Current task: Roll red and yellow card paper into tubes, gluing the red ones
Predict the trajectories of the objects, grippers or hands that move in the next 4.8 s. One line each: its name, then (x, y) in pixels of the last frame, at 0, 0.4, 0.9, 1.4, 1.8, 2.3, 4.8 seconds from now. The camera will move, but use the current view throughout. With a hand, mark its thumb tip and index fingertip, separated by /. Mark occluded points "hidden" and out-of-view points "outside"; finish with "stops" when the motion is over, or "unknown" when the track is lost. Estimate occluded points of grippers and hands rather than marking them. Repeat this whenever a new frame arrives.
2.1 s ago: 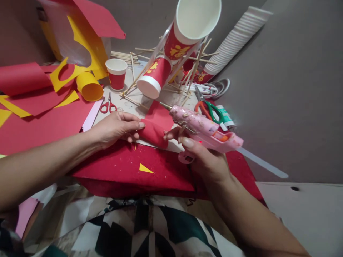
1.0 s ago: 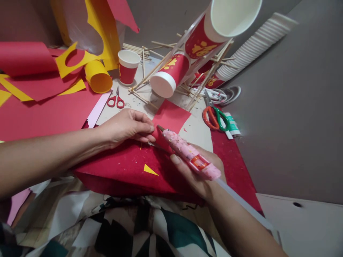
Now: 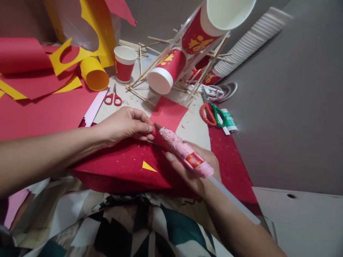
pink hot glue gun: (183, 151) (184, 151) (185, 153) (188, 154) (190, 156) (193, 158) hidden
right hand: (164, 154)/(163, 150) (165, 153)/(162, 148) (166, 155)/(163, 150) (168, 156)/(166, 144) (170, 157)/(168, 148) (173, 158)/(175, 164) unknown

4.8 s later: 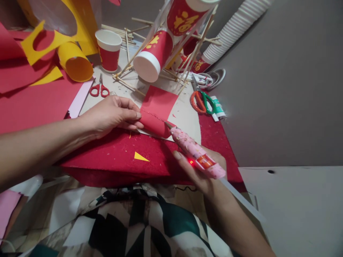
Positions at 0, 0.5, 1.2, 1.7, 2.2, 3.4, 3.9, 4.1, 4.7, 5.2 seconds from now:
pink hot glue gun: hidden hidden (201, 155) (201, 154) (202, 156) (206, 159) (228, 138) (219, 142) (214, 147) hidden

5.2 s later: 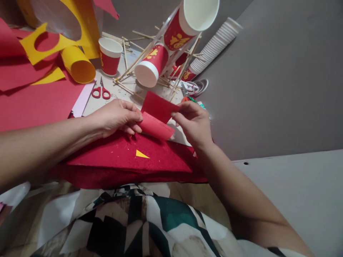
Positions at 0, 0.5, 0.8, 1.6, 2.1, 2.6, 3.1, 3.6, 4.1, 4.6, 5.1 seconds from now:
red card paper tube piece: (158, 118) (158, 126) (158, 126) (156, 129) (156, 130) (156, 130) (155, 130) (157, 126) (157, 126) (158, 124) (163, 116)
left hand: (141, 120)/(141, 119) (142, 121)/(140, 119) (141, 121)/(142, 118) (143, 123)/(144, 120) (144, 124)/(143, 120) (145, 123)/(147, 120) (148, 123)/(145, 120) (146, 119)/(145, 115) (146, 121)/(144, 116) (143, 117)/(142, 116) (148, 112)/(145, 110)
right hand: (171, 115)/(174, 112) (176, 125)/(168, 123) (178, 124)/(170, 120) (177, 131)/(168, 130) (176, 133)/(166, 131) (175, 135)/(165, 133) (174, 136)/(165, 134) (181, 130)/(179, 138) (172, 132)/(181, 139) (173, 132)/(178, 138) (175, 120)/(173, 124)

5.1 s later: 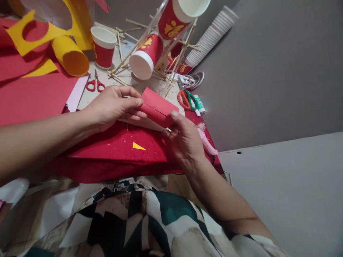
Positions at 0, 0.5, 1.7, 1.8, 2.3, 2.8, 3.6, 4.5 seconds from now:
red card paper tube piece: (159, 108) (159, 102) (154, 103) (153, 105) (149, 102) (146, 90) (157, 103) (146, 141)
left hand: (143, 104)/(140, 101) (144, 102)/(139, 99) (156, 111)/(147, 111) (156, 110)/(147, 114) (152, 113)/(145, 114) (148, 98)/(139, 96) (127, 51)/(116, 69) (157, 110)/(146, 119)
right hand: (170, 111)/(168, 116) (166, 111)/(166, 113) (158, 110)/(156, 107) (157, 110)/(155, 107) (152, 111)/(150, 108) (168, 107)/(161, 107) (178, 91)/(175, 94) (162, 115)/(159, 122)

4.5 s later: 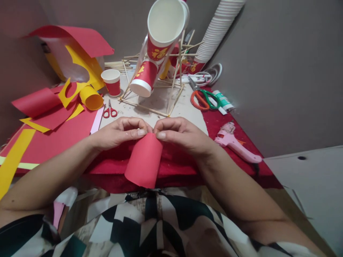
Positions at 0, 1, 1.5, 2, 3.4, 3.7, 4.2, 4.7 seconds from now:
red card paper tube piece: (145, 160) (149, 131) (154, 130) (159, 130) (157, 110) (159, 107) (156, 107) (148, 97)
left hand: (150, 132)/(145, 139) (134, 103)/(137, 102) (152, 140)/(151, 98) (161, 154)/(158, 101) (175, 133)/(165, 117) (173, 132)/(161, 109) (177, 129)/(159, 113) (163, 108)/(153, 100)
right hand: (155, 136)/(157, 140) (163, 109)/(164, 115) unknown

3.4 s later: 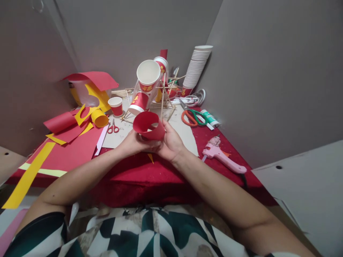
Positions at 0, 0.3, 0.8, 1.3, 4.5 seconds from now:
red card paper tube piece: (149, 127) (151, 125) (148, 125) (142, 118) (162, 137)
left hand: (162, 144)/(156, 133) (160, 143)/(152, 126) (162, 141)/(151, 129) (150, 126)/(146, 120) (168, 156)/(160, 128)
right hand: (160, 121)/(148, 122) (159, 121)/(147, 124) (157, 121)/(145, 124) (161, 119)/(147, 127) (155, 124)/(151, 131)

